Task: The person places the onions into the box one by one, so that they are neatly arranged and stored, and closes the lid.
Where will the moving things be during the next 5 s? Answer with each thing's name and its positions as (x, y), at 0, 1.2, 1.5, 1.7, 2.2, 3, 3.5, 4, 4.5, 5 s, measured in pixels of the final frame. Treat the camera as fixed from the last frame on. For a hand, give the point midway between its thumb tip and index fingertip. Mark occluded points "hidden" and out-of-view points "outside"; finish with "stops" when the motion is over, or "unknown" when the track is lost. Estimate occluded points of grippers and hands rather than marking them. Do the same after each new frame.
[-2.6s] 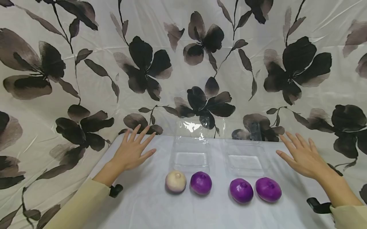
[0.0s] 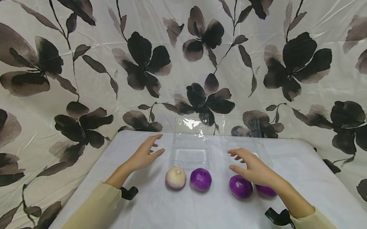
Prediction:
purple onion: (201, 179) (201, 179) (201, 179) (201, 179) (201, 179) (200, 179) (200, 175) (199, 169) (196, 157) (191, 152)
left hand: (159, 141) (165, 147) stops
right hand: (222, 159) (198, 172) (198, 172) (197, 173) (195, 173) (194, 174) (194, 172) (192, 166) (190, 154) (185, 149)

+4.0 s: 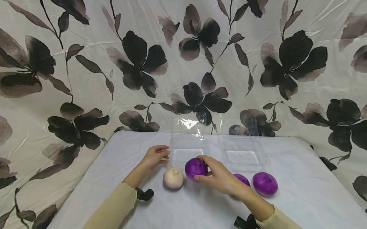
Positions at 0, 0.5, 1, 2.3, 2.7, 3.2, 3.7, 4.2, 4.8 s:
purple onion: (196, 169) (193, 157) (188, 152) (181, 149) (181, 150) stops
right hand: (189, 166) (187, 154) (182, 149) (176, 146) (175, 148) stops

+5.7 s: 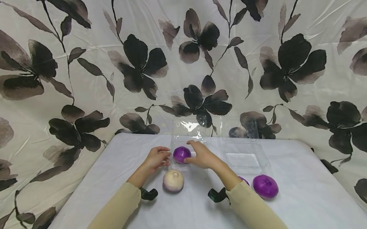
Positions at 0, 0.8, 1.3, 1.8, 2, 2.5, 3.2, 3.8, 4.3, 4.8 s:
white onion: (173, 181) (173, 181) (173, 181) (173, 181) (173, 181) (173, 181) (172, 182) (177, 174) (187, 162) (195, 155)
right hand: (180, 151) (179, 160) (178, 169) (174, 175) (172, 177) (166, 179) (165, 181) (170, 174) (179, 162) (188, 153)

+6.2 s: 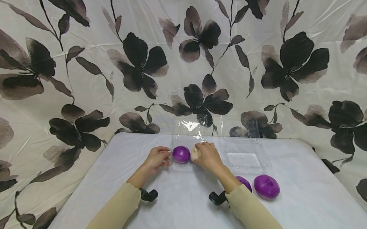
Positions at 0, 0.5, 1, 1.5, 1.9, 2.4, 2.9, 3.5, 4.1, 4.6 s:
right hand: (189, 153) (189, 153) (189, 153) (195, 144) (205, 131) (203, 129) stops

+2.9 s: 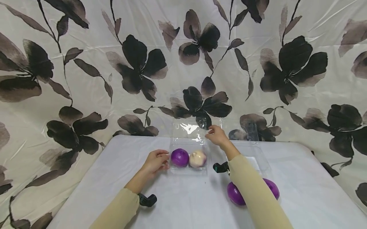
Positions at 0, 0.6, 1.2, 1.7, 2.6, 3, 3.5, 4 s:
right hand: (202, 131) (201, 132) (201, 132) (201, 132) (201, 138) (202, 143) (203, 146) (201, 148)

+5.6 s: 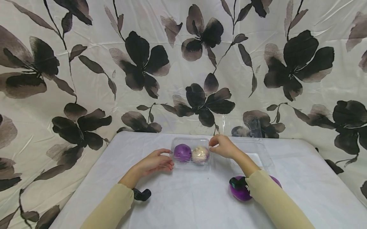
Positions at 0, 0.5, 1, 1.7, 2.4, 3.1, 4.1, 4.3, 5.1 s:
right hand: (204, 147) (204, 148) (206, 155) (204, 158) (204, 158) (205, 158) (206, 155) (208, 153) (245, 154)

